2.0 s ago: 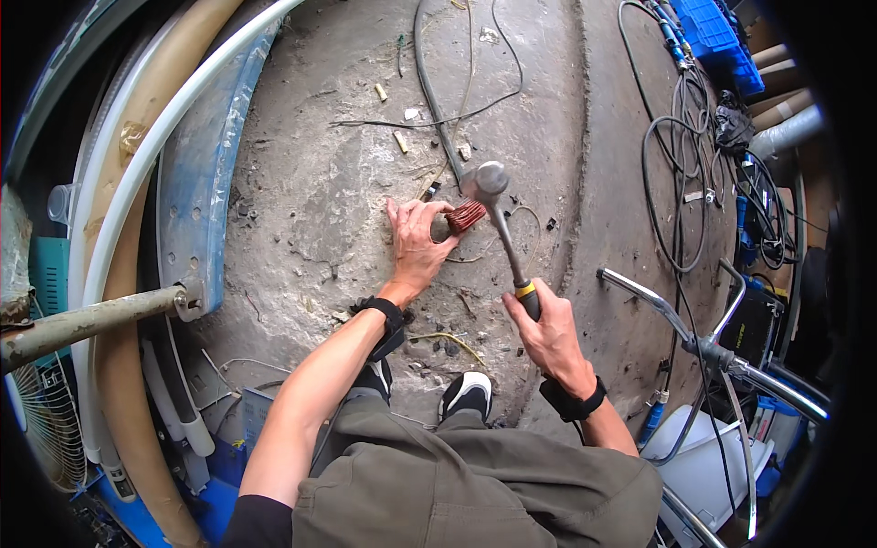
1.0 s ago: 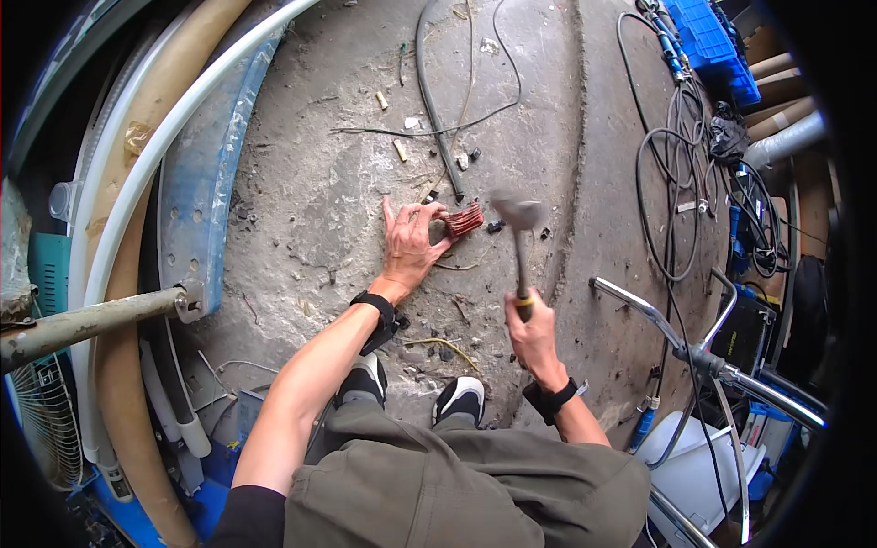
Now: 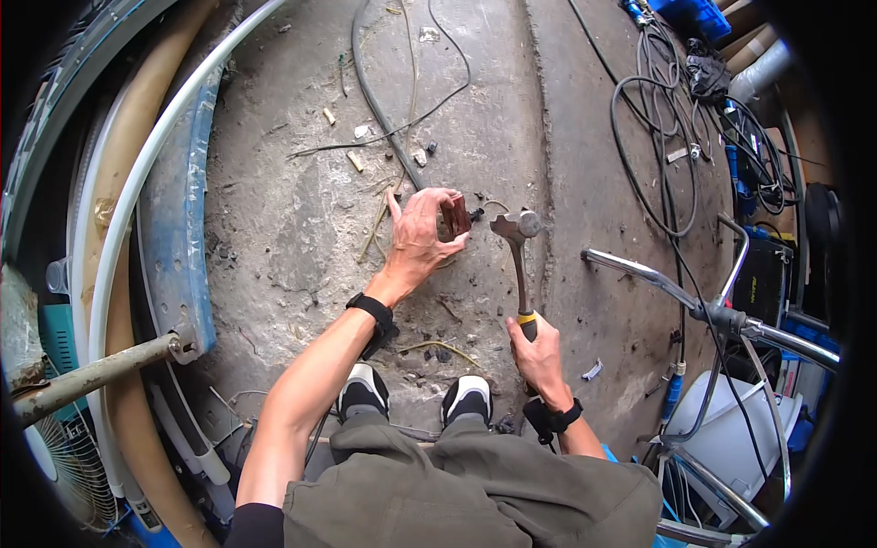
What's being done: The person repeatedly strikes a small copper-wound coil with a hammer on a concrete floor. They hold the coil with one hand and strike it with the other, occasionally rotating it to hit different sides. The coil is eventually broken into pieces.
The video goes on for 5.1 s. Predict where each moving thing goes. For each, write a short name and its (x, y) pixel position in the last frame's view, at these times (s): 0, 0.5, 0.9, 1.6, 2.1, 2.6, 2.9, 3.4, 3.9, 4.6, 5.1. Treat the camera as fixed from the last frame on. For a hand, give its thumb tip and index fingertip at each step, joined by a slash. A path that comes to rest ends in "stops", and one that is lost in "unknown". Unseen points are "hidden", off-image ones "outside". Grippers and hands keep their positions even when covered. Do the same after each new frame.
hammer with yellow and black grip: (522, 285) (497, 276) (509, 280) (508, 277) (720, 203) (540, 265) (557, 286) (520, 300) (501, 257) (497, 252) (769, 205)
copper-wound coil: (454, 216) (447, 222) (453, 224) (454, 218) (439, 238) (439, 238) (439, 238) (459, 222) (454, 199) (411, 230) (411, 230)
left hand: (463, 238)/(453, 194) (433, 229)/(445, 199) (443, 233)/(441, 203) (429, 230)/(434, 197) (317, 246)/(318, 215) (304, 266)/(300, 238) (395, 268)/(409, 237) (438, 232)/(452, 201) (441, 216)/(440, 188) (362, 241)/(369, 214) (336, 254)/(342, 229)
right hand: (509, 320)/(516, 330) (492, 312)/(503, 322) (498, 315)/(507, 326) (497, 316)/(505, 328) (675, 232)/(651, 260) (514, 290)/(522, 310) (527, 316)/(533, 335) (507, 332)/(515, 346) (488, 285)/(498, 300) (488, 286)/(495, 299) (678, 211)/(668, 244)

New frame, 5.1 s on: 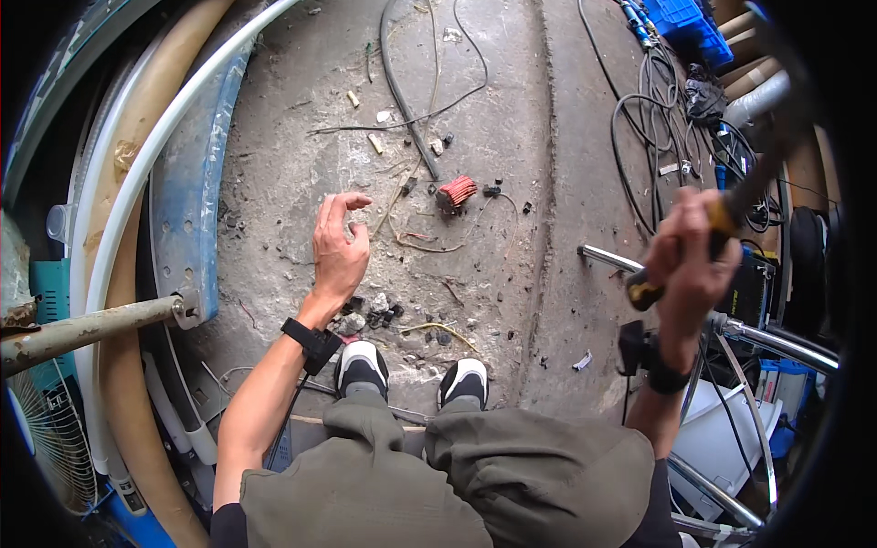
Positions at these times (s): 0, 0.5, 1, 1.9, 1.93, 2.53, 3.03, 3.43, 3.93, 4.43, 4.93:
hammer with yellow and black grip: (747, 189) (494, 233) (630, 206) (500, 273) stops
copper-wound coil: (456, 193) (456, 193) (456, 193) (478, 211) (481, 217) (540, 258) (514, 276) (514, 279) (513, 275) stops
left hand: (350, 227)/(358, 204) (318, 234)/(323, 208) (412, 223)/(409, 189) (442, 263)/(433, 205) (444, 272)/(435, 212) (458, 294)/(462, 256) (456, 299)/(457, 280) (457, 305)/(459, 284) (458, 295)/(463, 270) (450, 296)/(455, 268) (451, 296)/(456, 263)
right hand: (672, 193)/(664, 221) (489, 268)/(500, 283) (591, 240)/(596, 264) (513, 311)/(525, 294) (515, 309)/(526, 290) (485, 284)/(486, 255) (458, 310)/(470, 287) (464, 322)/(480, 286) (481, 288)/(467, 278) (461, 324)/(472, 271) (462, 323)/(475, 276)

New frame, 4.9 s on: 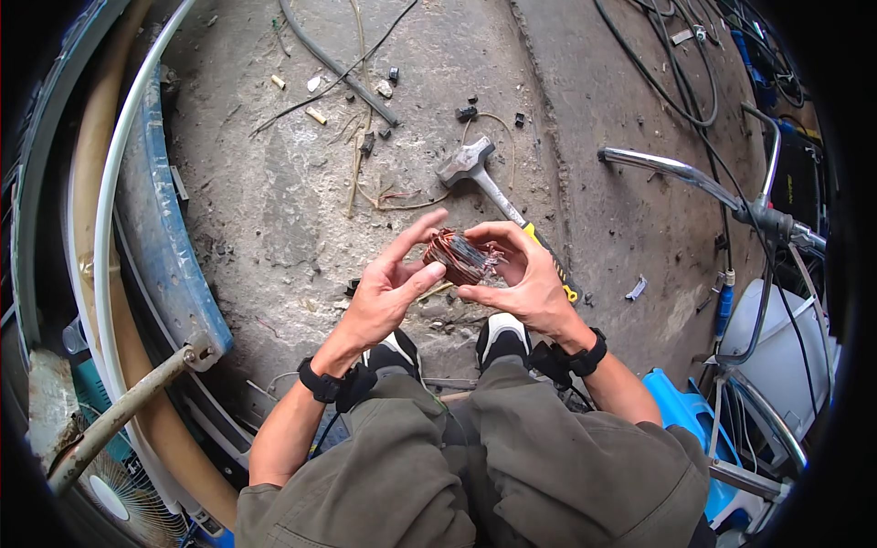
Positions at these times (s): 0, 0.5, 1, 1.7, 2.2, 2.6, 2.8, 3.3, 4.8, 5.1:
copper-wound coil: (462, 258) (471, 259) (461, 280) (447, 303) (380, 331) (356, 348) (341, 350) (342, 361) (273, 339) (329, 349)
small scrap of copper wire: (392, 196) (392, 196) (392, 196) (392, 196) (386, 195) (410, 101) (495, 42) hidden (507, 233) (452, 279)
left hand: (440, 265)/(441, 220) (456, 288)/(449, 237) (445, 308)/(462, 243) (460, 316)/(459, 296) (391, 334)/(391, 312) (360, 344)/(365, 323) (337, 339)/(352, 332) (355, 356)/(354, 348) (285, 339)/(267, 336) (348, 352)/(330, 335)
right hand: (461, 294)/(469, 230) (477, 274)/(476, 222) (468, 313)/(461, 257) (467, 312)/(468, 294) (412, 198)/(406, 191) (436, 112)/(434, 102) (511, 44)/(505, 52) (495, 194)/(521, 175) (524, 223)/(526, 218) (478, 273)/(471, 276)

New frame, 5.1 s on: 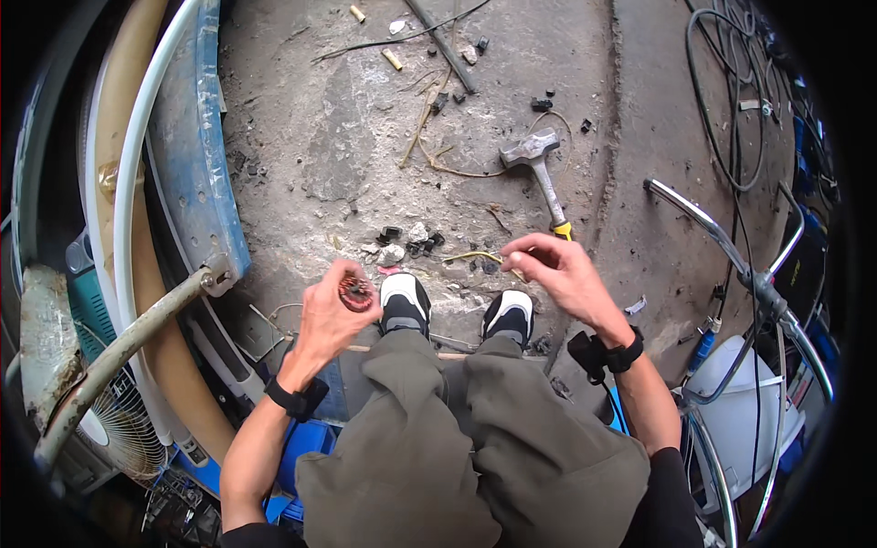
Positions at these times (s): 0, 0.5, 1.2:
copper-wound coil: (356, 292) (482, 384) hidden
small scrap of copper wire: (503, 259) (512, 348) hidden
left hand: (371, 297)/(357, 278) (499, 397)/(489, 355) unknown
right hand: (517, 255)/(507, 254) (506, 372)/(501, 354) unknown

